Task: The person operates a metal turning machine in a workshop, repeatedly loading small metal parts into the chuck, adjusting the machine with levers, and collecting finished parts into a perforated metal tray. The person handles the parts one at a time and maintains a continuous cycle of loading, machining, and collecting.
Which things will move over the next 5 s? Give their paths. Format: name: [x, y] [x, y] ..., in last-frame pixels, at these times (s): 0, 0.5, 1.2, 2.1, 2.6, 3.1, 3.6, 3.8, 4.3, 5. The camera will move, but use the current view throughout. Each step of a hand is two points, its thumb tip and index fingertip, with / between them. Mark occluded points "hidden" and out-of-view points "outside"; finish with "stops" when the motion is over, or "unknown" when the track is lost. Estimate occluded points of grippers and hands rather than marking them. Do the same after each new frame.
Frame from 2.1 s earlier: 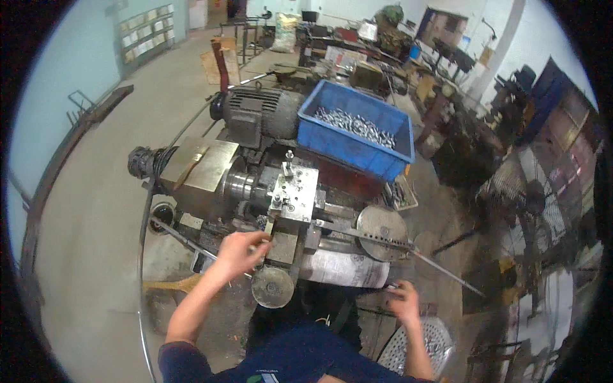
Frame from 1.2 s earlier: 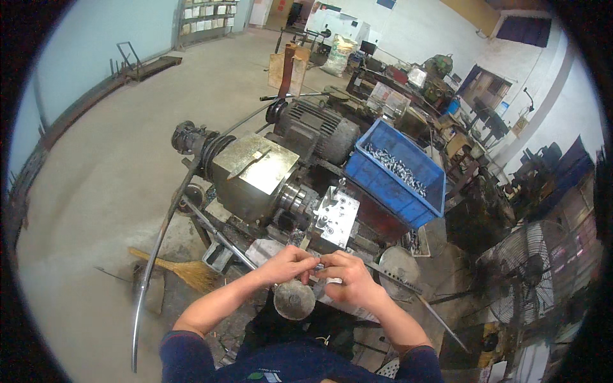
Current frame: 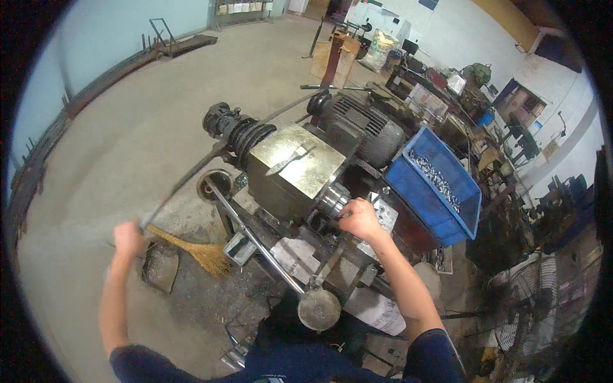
long steel chuck lever: [165, 203] [151, 197] [151, 197] [151, 197] [151, 197] [151, 197] [151, 197] [151, 197] [152, 191] [186, 209]
steel feed lever with small round hub: [261, 249] [261, 249] [261, 249] [241, 232] [250, 236] stops
steel feed lever with large disc: [452, 343] [452, 343] [445, 338] [397, 349] [444, 346] [454, 347] stops
steel tool block on sliding carriage: [380, 220] [380, 220] [380, 220] [367, 218] [379, 226] [374, 224] stops
left hand: [140, 234]/[138, 228] [169, 198]/[165, 189] [216, 228]/[215, 219] [225, 199]/[223, 205] [232, 206]/[229, 213] [234, 245]/[223, 243] [230, 249]/[222, 242] [206, 232]/[202, 221] [132, 214]/[128, 212] [171, 251]/[160, 245]
right hand: [343, 222]/[341, 216] [365, 242]/[365, 228] [440, 346]/[450, 342] [369, 376]/[372, 373] [435, 351]/[449, 344] [401, 356]/[408, 349] [417, 313]/[422, 303] [396, 267]/[398, 251] [339, 222]/[338, 217] [336, 221]/[340, 215]

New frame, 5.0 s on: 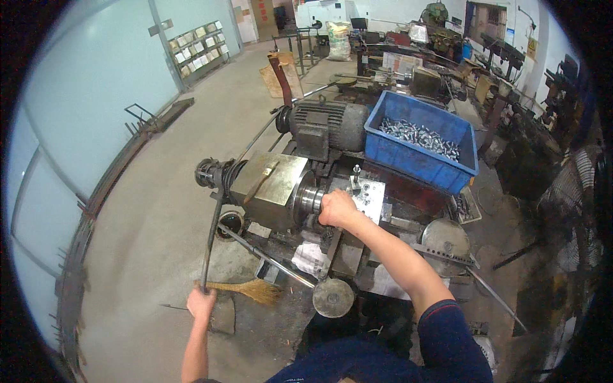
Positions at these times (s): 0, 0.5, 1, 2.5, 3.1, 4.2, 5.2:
long steel chuck lever: [209, 254] [208, 245] hidden [203, 279] [203, 279] [176, 255] [183, 256]
small shiny metal part: hidden hidden hidden [371, 264] [342, 256] [332, 206] hidden
left hand: [207, 290]/[198, 289] [211, 280]/[200, 275] [293, 255]/[292, 247] [363, 262]/[368, 281] [341, 259]/[336, 263] [163, 274]/[160, 271] [246, 263]/[240, 258]
right hand: [328, 216]/[331, 209] [389, 186]/[384, 157] [463, 309]/[465, 296] [377, 292]/[368, 273] [356, 276]/[345, 265] [335, 216]/[332, 211] [491, 307]/[498, 298]

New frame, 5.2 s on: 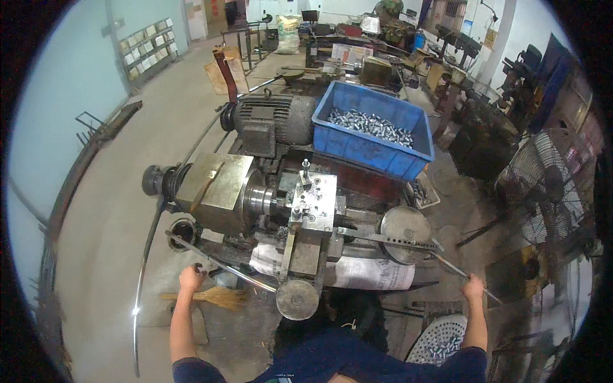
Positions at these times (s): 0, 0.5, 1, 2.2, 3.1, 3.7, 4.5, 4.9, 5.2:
long steel chuck lever: [143, 268] [143, 268] [143, 268] [143, 268] [148, 274] [144, 267] [166, 251] [165, 259] [165, 266]
steel feed lever with large disc: [466, 276] [421, 303] [417, 305] [470, 283] stops
left hand: [206, 269]/[200, 264] [199, 245]/[199, 247] [201, 244]/[202, 249] [230, 279]/[222, 277] [146, 287]/[138, 283] [146, 285]/[141, 289] [172, 285]/[167, 284] [160, 266]/[162, 268] [158, 261]/[159, 266]
right hand: [463, 288]/[469, 279] [418, 338]/[421, 333] [407, 342]/[408, 336] [412, 303]/[413, 293] [296, 208]/[292, 199] [286, 211]/[286, 207] [363, 160]/[359, 141] [466, 289]/[469, 279] [441, 351]/[443, 350]

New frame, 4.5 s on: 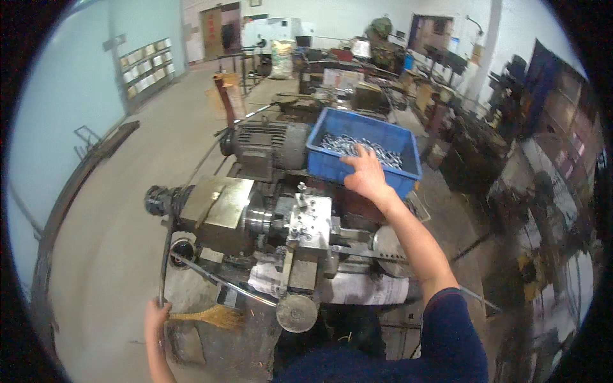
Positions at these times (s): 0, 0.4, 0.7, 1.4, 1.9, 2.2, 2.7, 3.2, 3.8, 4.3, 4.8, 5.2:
long steel chuck lever: [164, 273] [164, 280] [165, 286] [167, 304] [167, 304] [167, 304] [167, 304] [144, 287] [139, 293] stops
steel feed lever with large disc: [471, 294] [471, 294] [471, 294] [471, 294] [471, 294] [471, 294] [471, 294] [471, 294] [471, 294] [455, 283] [421, 314] [408, 315]
small shiny metal part: hidden hidden hidden [374, 292] [318, 282] [303, 274] [277, 225] [279, 226] hidden hidden hidden hidden
left hand: [170, 306]/[165, 305] [157, 287]/[159, 290] [156, 283]/[156, 288] [257, 279]/[261, 278] [316, 279]/[313, 290] [298, 268]/[298, 283] [154, 318]/[150, 310] [140, 324]/[138, 322] [208, 302]/[202, 296] [207, 299]/[202, 292] [196, 265]/[198, 270] [194, 265]/[196, 267]
right hand: [348, 182]/[344, 165] [457, 293]/[459, 284] [441, 357]/[443, 356] [384, 313]/[376, 299] [327, 302]/[316, 289] [313, 297]/[302, 285] [285, 234]/[282, 230] [284, 235]/[281, 229] [340, 245]/[334, 233] [454, 290]/[457, 280] [423, 342]/[426, 341] [402, 350]/[402, 349]

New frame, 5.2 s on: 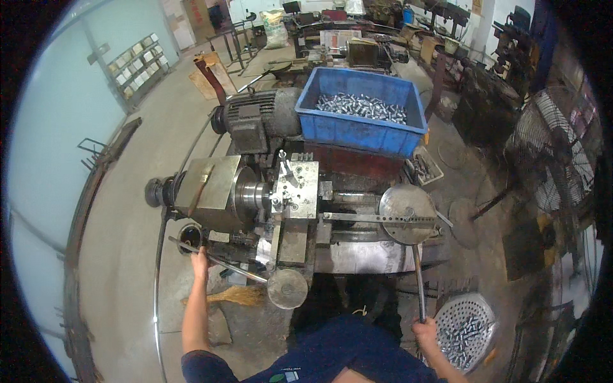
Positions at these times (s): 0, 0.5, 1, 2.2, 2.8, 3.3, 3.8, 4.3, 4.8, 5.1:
long steel chuck lever: [156, 282] [156, 282] [156, 282] [155, 275] [174, 259] [172, 252] [169, 249] [167, 246] [163, 299] [163, 299]
steel feed lever with large disc: [420, 287] [473, 256] [479, 253] stops
small shiny metal part: hidden hidden hidden hidden hidden hidden hidden hidden [395, 266] [305, 256]
left hand: [202, 246]/[205, 248] [206, 245]/[212, 251] [238, 272]/[230, 275] [158, 296]/[152, 298] [184, 301]/[177, 303] [183, 281]/[182, 283] [173, 277]/[175, 275] [173, 279]/[172, 279] [221, 263]/[220, 256] [295, 248]/[314, 258]
right hand: [415, 325]/[415, 323] [473, 266]/[483, 255] [434, 289]/[442, 275] [271, 207]/[275, 202] [274, 205]/[277, 197] [358, 168]/[349, 146] [468, 304]/[470, 304] [435, 340]/[442, 337] [402, 283]/[392, 272] [324, 276]/[302, 268]

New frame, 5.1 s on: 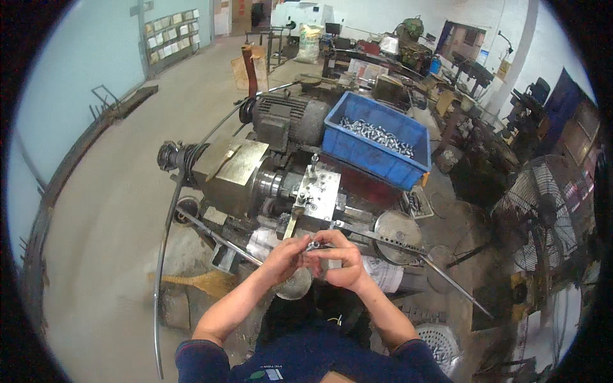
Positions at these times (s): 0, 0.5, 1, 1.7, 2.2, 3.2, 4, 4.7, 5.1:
long steel chuck lever: [161, 259] [161, 259] [161, 253] [131, 238] [139, 242] stops
steel feed lever with large disc: [455, 285] [455, 285] [455, 285] [455, 285] [455, 285] [400, 304] [450, 283] stops
small shiny metal part: [313, 246] [302, 242] [284, 192] [286, 194] hidden hidden hidden hidden hidden
left hand: [307, 237]/[320, 251] [299, 244]/[296, 249] [164, 280]/[154, 275] [118, 257]/[117, 254] [215, 268]/[213, 261] [193, 220]/[201, 233] [198, 226]/[203, 237] [222, 267]/[214, 264] [202, 260]/[197, 254]
right hand: [325, 269]/[311, 255] [311, 260]/[303, 249] [290, 202]/[287, 197] [290, 204]/[286, 197] [394, 246]/[392, 234] [388, 340]/[390, 339] [442, 294]/[456, 281] [402, 307]/[405, 298] [364, 230]/[363, 216]

